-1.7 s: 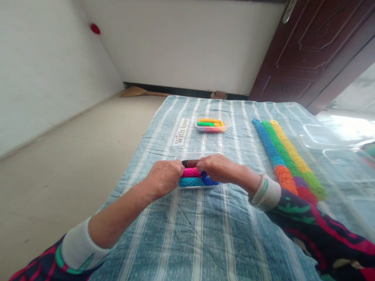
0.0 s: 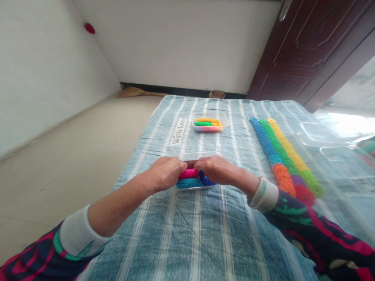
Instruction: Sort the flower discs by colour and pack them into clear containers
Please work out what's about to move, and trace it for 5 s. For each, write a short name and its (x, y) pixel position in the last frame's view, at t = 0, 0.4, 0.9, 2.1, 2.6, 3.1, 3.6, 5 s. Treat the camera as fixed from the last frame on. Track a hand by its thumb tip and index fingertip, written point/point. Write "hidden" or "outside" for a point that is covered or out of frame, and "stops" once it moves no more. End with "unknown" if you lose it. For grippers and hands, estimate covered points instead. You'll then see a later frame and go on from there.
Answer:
brown and black disc stack: (191, 164) (192, 164) (192, 163) (191, 164) (190, 164) (191, 164) (191, 164) (203, 163)
left hand: (179, 174)/(180, 178) (181, 175)/(182, 178) (179, 175)/(181, 178) (179, 175)/(179, 178) (179, 174)/(180, 177) (178, 175)/(181, 178) (179, 176)/(182, 179) (197, 173)/(200, 176)
right hand: (205, 170)/(200, 176) (205, 170)/(201, 176) (205, 170)/(201, 176) (200, 171)/(196, 175) (201, 171)/(196, 175) (203, 171)/(198, 176) (205, 170)/(200, 176) (211, 161)/(206, 163)

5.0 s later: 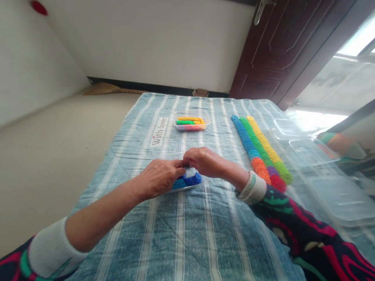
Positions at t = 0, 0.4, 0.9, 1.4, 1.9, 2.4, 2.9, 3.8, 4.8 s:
brown and black disc stack: (185, 165) (183, 162) (182, 163) (183, 163) (182, 164) (180, 165) (180, 166) (179, 166) (176, 167)
small bunch of pale blue discs: (224, 166) (224, 166) (225, 173) (226, 176) (211, 164) (188, 175) (191, 173) (192, 174) (194, 173)
left hand: (179, 176)/(183, 179) (178, 176)/(180, 179) (176, 177)/(177, 181) (175, 178)/(179, 181) (177, 178)/(180, 181) (177, 180)/(182, 180) (180, 177)/(183, 177) (175, 176)/(172, 180) (155, 175)/(159, 177)
right hand: (193, 162)/(188, 165) (230, 172)/(224, 161) (229, 176)/(226, 171) (231, 178)/(228, 176) (214, 169)/(213, 167) (192, 169)/(188, 174) (195, 166)/(188, 173) (196, 172)/(190, 174) (201, 160)/(197, 162)

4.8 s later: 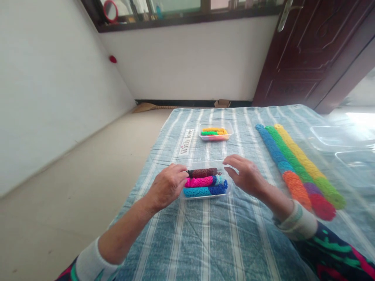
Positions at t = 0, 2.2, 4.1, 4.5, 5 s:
brown and black disc stack: (203, 173) hidden (214, 138) stops
clear container with pink and blue discs: (204, 182) hidden (213, 144) stops
small bunch of pale blue discs: (220, 180) hidden (225, 144) stops
clear plastic container: (331, 138) (331, 138) (367, 110) (367, 103) (253, 179)
empty clear plastic container: hidden hidden (365, 115) (366, 108) (252, 183)
right hand: (227, 168)/(222, 168) (213, 163)/(211, 155) (357, 128)/(346, 128) (370, 127)/(350, 129) (265, 215)/(273, 226)

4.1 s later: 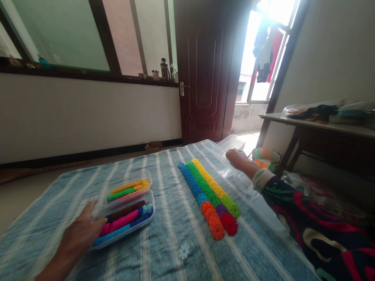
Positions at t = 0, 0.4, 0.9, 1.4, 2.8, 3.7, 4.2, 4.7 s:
brown and black disc stack: (126, 211) (126, 211) (126, 211) (126, 211) (154, 191) (220, 165) (220, 166) (222, 168)
clear container with pink and blue discs: (124, 221) (124, 221) (124, 221) (124, 221) (157, 200) (222, 170) (223, 171) (226, 171)
clear container with yellow and green discs: (129, 190) (129, 190) (129, 190) (129, 190) (156, 179) (217, 158) stops
small bunch of pale blue discs: (148, 209) (148, 209) (148, 209) (148, 209) (175, 189) (233, 167) (234, 168) (235, 170)
clear plastic container: (230, 148) (224, 147) (175, 250) outside (172, 257) stops
empty clear plastic container: (230, 151) (224, 150) (176, 256) outside (172, 262) stops
left hand: (104, 212)/(94, 202) (106, 210)/(103, 198) unknown
right hand: (231, 159)/(228, 159) (231, 160)/(226, 163) outside (199, 280)/outside (172, 181)/(169, 178) (229, 161)/(226, 156) (232, 160)/(227, 153) (219, 194)/(217, 191)

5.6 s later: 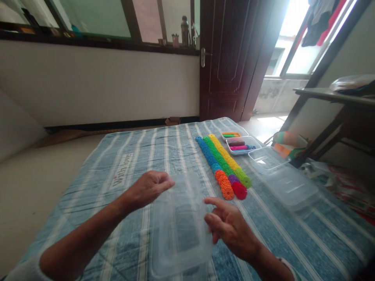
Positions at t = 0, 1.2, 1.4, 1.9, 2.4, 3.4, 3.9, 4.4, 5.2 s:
clear plastic container: (180, 217) (174, 169) (174, 169) (170, 167) stops
empty clear plastic container: (180, 246) (172, 221) stops
left hand: (175, 181)/(169, 191) (160, 175)/(160, 178) (159, 178)/(157, 182) (181, 161)/(179, 158) (204, 157)/(206, 157) (209, 159)/(211, 162) unknown

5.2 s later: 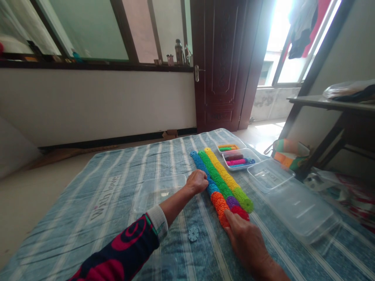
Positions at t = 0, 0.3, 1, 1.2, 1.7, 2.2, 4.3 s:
orange and light blue disc stack: (219, 204) (219, 202) (222, 209) (224, 206) (227, 206) (227, 206) (162, 208)
left hand: (204, 184)/(206, 186) (203, 184)/(208, 185) (219, 190)/(218, 193) (221, 191)/(221, 195) (229, 194)/(224, 194) (226, 197)/(225, 197) (160, 207)/(155, 213)
right hand: (231, 226)/(224, 218) (231, 225)/(224, 219) (232, 225)/(226, 208) (231, 225)/(227, 204) (227, 221)/(232, 201) (224, 214)/(231, 201) (174, 208)/(170, 201)

